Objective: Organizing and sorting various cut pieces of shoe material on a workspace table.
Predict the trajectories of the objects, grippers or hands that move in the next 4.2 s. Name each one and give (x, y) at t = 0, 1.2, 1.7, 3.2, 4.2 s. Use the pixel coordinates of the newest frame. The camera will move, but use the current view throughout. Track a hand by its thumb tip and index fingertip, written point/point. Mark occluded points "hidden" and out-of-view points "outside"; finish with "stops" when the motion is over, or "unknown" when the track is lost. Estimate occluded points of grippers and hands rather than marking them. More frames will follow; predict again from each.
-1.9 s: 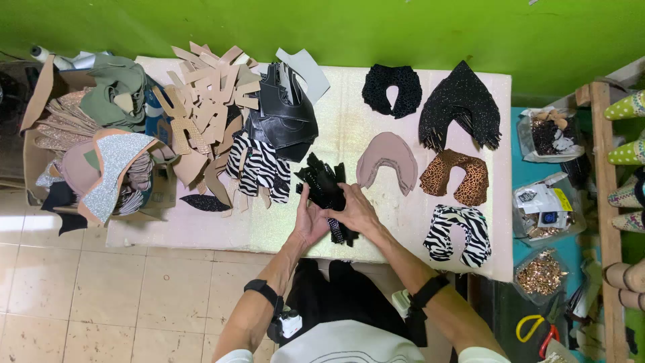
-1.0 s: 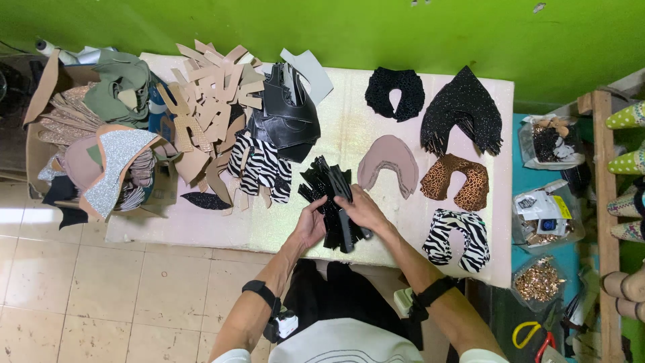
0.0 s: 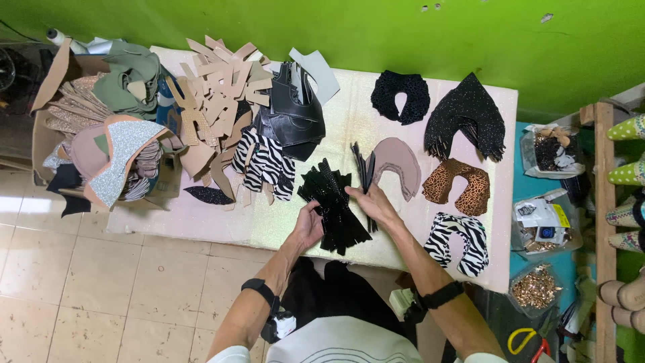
bunch of shiny black strap pieces: (334, 205) (332, 201) (328, 195) (316, 191) (316, 188)
left hand: (320, 201)/(335, 201) (320, 198)/(330, 198) (323, 207)/(335, 201) (303, 195)/(306, 187) (312, 200)/(314, 191)
right hand: (345, 188)/(355, 196) (328, 208)/(343, 173) (320, 199)/(339, 169) (335, 182)/(340, 171) (320, 192)/(324, 178)

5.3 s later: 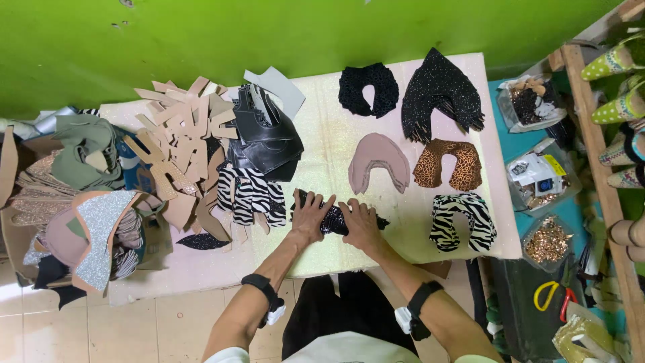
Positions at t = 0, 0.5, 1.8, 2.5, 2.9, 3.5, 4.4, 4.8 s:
bunch of shiny black strap pieces: (336, 219) (344, 225) (360, 235) stops
left hand: (319, 239)/(333, 197) (346, 247)/(336, 213) (229, 175)/(224, 167) (228, 167)/(220, 159) (229, 166)/(222, 156) stops
right hand: (348, 240)/(341, 204) (364, 244)/(356, 217) (264, 149)/(246, 129) (271, 177)/(265, 151) (271, 170)/(270, 146) (275, 151)/(284, 136) (265, 177)/(265, 147) (259, 158)/(274, 140)

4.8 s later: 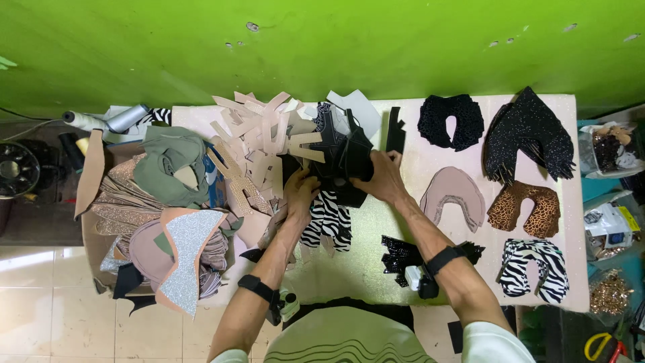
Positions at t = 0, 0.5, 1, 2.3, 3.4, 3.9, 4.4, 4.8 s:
stack of black leather U-shaped pieces: (350, 161) (350, 159) (350, 154) (360, 160) (363, 219) (382, 200) (386, 173) (386, 173)
stack of zebra-print strap pieces: (328, 220) (328, 220) (328, 220) (330, 222) (315, 229) (315, 229) (308, 230) (301, 235)
left hand: (314, 181)/(308, 171) (313, 182)/(312, 174) (317, 180)/(312, 172) (325, 222)/(319, 207) (359, 200)/(374, 211) (361, 211)/(353, 199) (288, 222)/(280, 217) (288, 230)/(278, 221)
right hand: (353, 182)/(369, 166) (351, 193)/(356, 162) (348, 185)/(346, 152) (352, 209)/(349, 163) (372, 217)/(372, 202) (408, 195)/(411, 175) (342, 204)/(341, 197) (307, 217)/(310, 201)

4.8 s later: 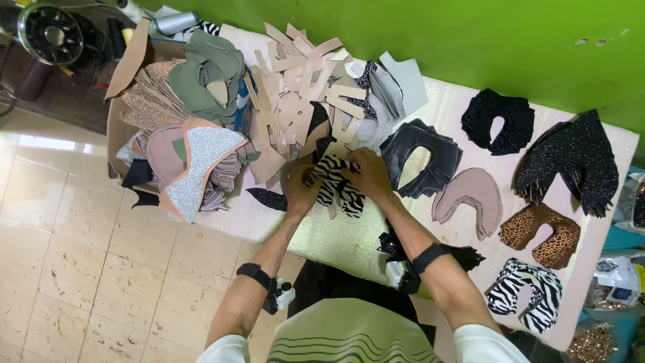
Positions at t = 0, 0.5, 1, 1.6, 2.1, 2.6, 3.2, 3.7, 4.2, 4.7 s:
stack of zebra-print strap pieces: (337, 184) (342, 189) (353, 183) (439, 208) (534, 284) (553, 287) (544, 290) stops
small bunch of black glitter pointed pieces: hidden hidden hidden (350, 174) (350, 174) (350, 174) (338, 165) (338, 149) (308, 177) (282, 167)
left hand: (319, 180)/(312, 169) (318, 186)/(311, 168) (351, 173)/(348, 158) (449, 200)/(455, 185) (540, 295)/(550, 270) (502, 250)/(505, 225) (320, 176)/(316, 163) (307, 165)/(310, 159) (278, 160)/(299, 152) (261, 152)/(265, 145)
right hand: (343, 171)/(350, 156) (348, 192)/(355, 167) (365, 185)/(366, 169) (456, 216)/(487, 191) (586, 310)/(620, 294) (560, 270)/(586, 254) (340, 196)/(355, 174) (365, 163)/(359, 174) (316, 210)/(303, 190) (290, 212)/(300, 200)

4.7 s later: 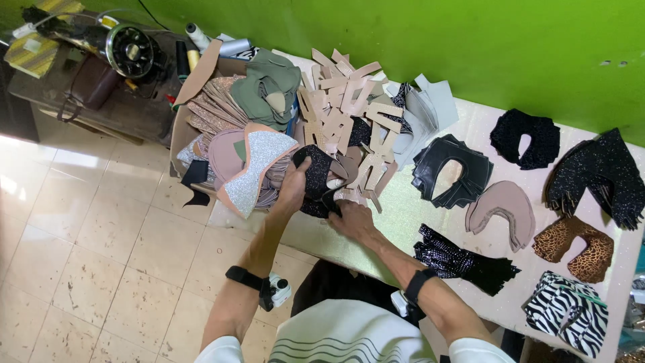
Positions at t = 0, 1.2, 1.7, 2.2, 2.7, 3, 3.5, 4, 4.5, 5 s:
small bunch of black glitter pointed pieces: (316, 179) (354, 143) (385, 165) (394, 194) (412, 180) (432, 176) (520, 195) (600, 194) (612, 175) (629, 174)
thick stack of black glitter pointed pieces: (600, 173) (600, 173) (600, 173) (600, 173) (600, 173) (600, 173) (600, 173) (600, 173) (591, 179) (615, 179)
left hand: (308, 160)/(310, 155) (344, 127)/(338, 119) (387, 166)/(391, 158) (371, 158)/(372, 138) (416, 178)/(413, 176) (430, 206)/(425, 175) (519, 215)/(514, 193) (593, 198)/(580, 185) (586, 189)/(577, 168) (609, 188)/(587, 163)
right hand: (331, 217)/(338, 208) (390, 189)/(392, 176) (410, 167)/(411, 159) (416, 192)/(408, 188) (434, 162)/(444, 147) (433, 196)/(466, 163) (519, 220)/(556, 186) (634, 212)/(640, 201) (627, 206)/outside outside

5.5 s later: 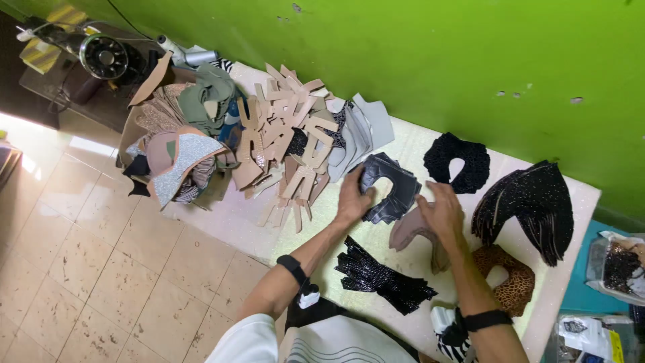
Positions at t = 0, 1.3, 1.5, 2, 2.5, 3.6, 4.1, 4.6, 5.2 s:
silver glitter bow-shaped piece: (182, 164) (182, 164) (182, 164) (182, 164) (182, 164) (227, 130) (274, 200) (285, 220) (436, 283)
silver glitter bow-shaped piece: hidden (274, 193) (270, 193) (271, 203) (253, 188) (234, 206) (267, 206) (280, 226) (435, 296)
left hand: (372, 188)/(361, 164) (257, 228)/(275, 208) (256, 225)/(262, 202) (264, 205)/(271, 196) (254, 203)/(260, 202) (225, 201)/(240, 199) (252, 181)/(280, 195) (283, 225)/(295, 222) (415, 285)/(431, 278)
right hand: (417, 197)/(428, 182) (305, 207)/(327, 182) (312, 200)/(326, 182) (284, 199)/(300, 199) (304, 200)/(306, 200) (231, 119)/(241, 104) (278, 179)/(287, 169) (303, 213)/(312, 204) (485, 324)/(486, 305)

